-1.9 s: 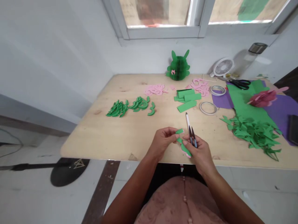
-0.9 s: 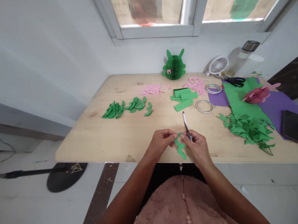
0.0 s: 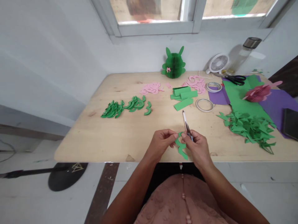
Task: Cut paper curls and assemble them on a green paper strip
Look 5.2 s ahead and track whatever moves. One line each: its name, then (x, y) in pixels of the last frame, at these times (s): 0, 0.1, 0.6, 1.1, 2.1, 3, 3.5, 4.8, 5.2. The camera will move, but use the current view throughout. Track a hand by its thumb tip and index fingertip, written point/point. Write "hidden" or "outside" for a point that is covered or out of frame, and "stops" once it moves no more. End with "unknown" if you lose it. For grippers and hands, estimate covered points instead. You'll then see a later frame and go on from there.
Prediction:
right hand: (181, 133)/(182, 138) (182, 133)/(183, 138) (182, 134)/(182, 138) (182, 134)/(183, 138) (184, 134)/(185, 137) (185, 136)/(184, 137) (181, 139)/(182, 140) (180, 140)/(183, 143) (181, 140)/(183, 144)

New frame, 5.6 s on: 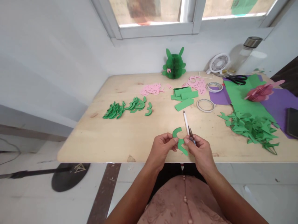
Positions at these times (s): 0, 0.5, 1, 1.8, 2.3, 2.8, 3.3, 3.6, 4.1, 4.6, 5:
green and pink curved paper cutout: (179, 141) (182, 145) (183, 147) (182, 149) (183, 148) (182, 147) (178, 140) (177, 140) (178, 142) (176, 139) (173, 137)
left hand: (180, 139)/(178, 143) (184, 143)/(180, 148) (185, 146)/(182, 148) (183, 144)/(181, 149) (183, 144)/(181, 149) (184, 144)/(181, 148) (179, 138)/(176, 142) (178, 139)/(176, 143) (183, 143)/(180, 148) (180, 140)/(180, 143) (176, 137)/(175, 139)

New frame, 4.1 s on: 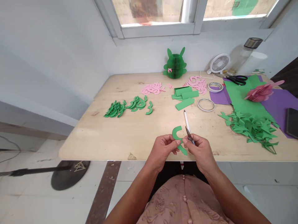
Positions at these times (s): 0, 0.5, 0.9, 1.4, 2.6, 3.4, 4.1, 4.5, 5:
green and pink curved paper cutout: (178, 140) (177, 137) (174, 135) (175, 134) (179, 147) stops
small thread snips: (189, 136) (192, 136) (194, 138) (193, 140) (193, 140) (192, 139) (191, 142) stops
left hand: (184, 141)/(181, 146) (180, 138)/(181, 141) (177, 135)/(176, 137) (178, 135)/(177, 136) (173, 152)/(179, 149) (177, 144)/(178, 143) (180, 140)/(178, 145) stops
right hand: (182, 139)/(184, 143) (185, 138)/(185, 143) (187, 141)/(184, 143) (185, 142)/(185, 145) (186, 143)/(187, 152) (182, 142)/(183, 147) (183, 144)/(184, 150) stops

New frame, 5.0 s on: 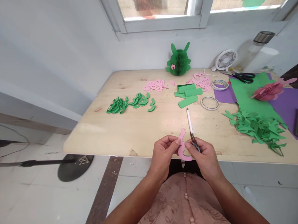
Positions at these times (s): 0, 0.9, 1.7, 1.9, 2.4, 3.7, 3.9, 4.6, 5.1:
green and pink curved paper cutout: (182, 144) (185, 148) (185, 148) (186, 149) (186, 150) (185, 151) (185, 152) (183, 149) (179, 142)
small thread snips: (194, 142) (196, 134) (195, 134) (196, 135) (197, 136) (198, 136) (198, 137) (194, 134) (200, 143)
left hand: (182, 140)/(181, 144) (186, 142)/(183, 147) (188, 141)/(184, 146) (188, 142)/(184, 147) (189, 143)/(185, 149) (188, 143)/(186, 149) (188, 143)/(186, 149) (186, 141)/(184, 147) (182, 135)/(179, 140)
right hand: (185, 143)/(186, 150) (187, 137)/(187, 139) (186, 136)/(187, 138) (187, 136)/(188, 139) (188, 137)/(187, 140) (188, 138)/(189, 142) (188, 139)/(189, 143) (192, 138)/(187, 139) (201, 142)/(192, 147)

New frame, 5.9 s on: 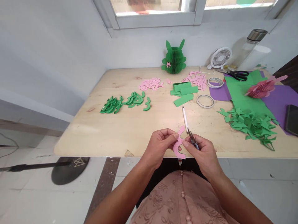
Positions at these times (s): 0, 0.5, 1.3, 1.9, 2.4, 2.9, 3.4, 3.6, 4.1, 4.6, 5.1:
small thread snips: (193, 140) (192, 140) (191, 139) (189, 137) (188, 145) stops
right hand: (183, 142)/(184, 148) (183, 142)/(185, 148) (183, 141)/(184, 148) (186, 141)/(182, 144) (190, 144)/(185, 155) (188, 144)/(187, 158) stops

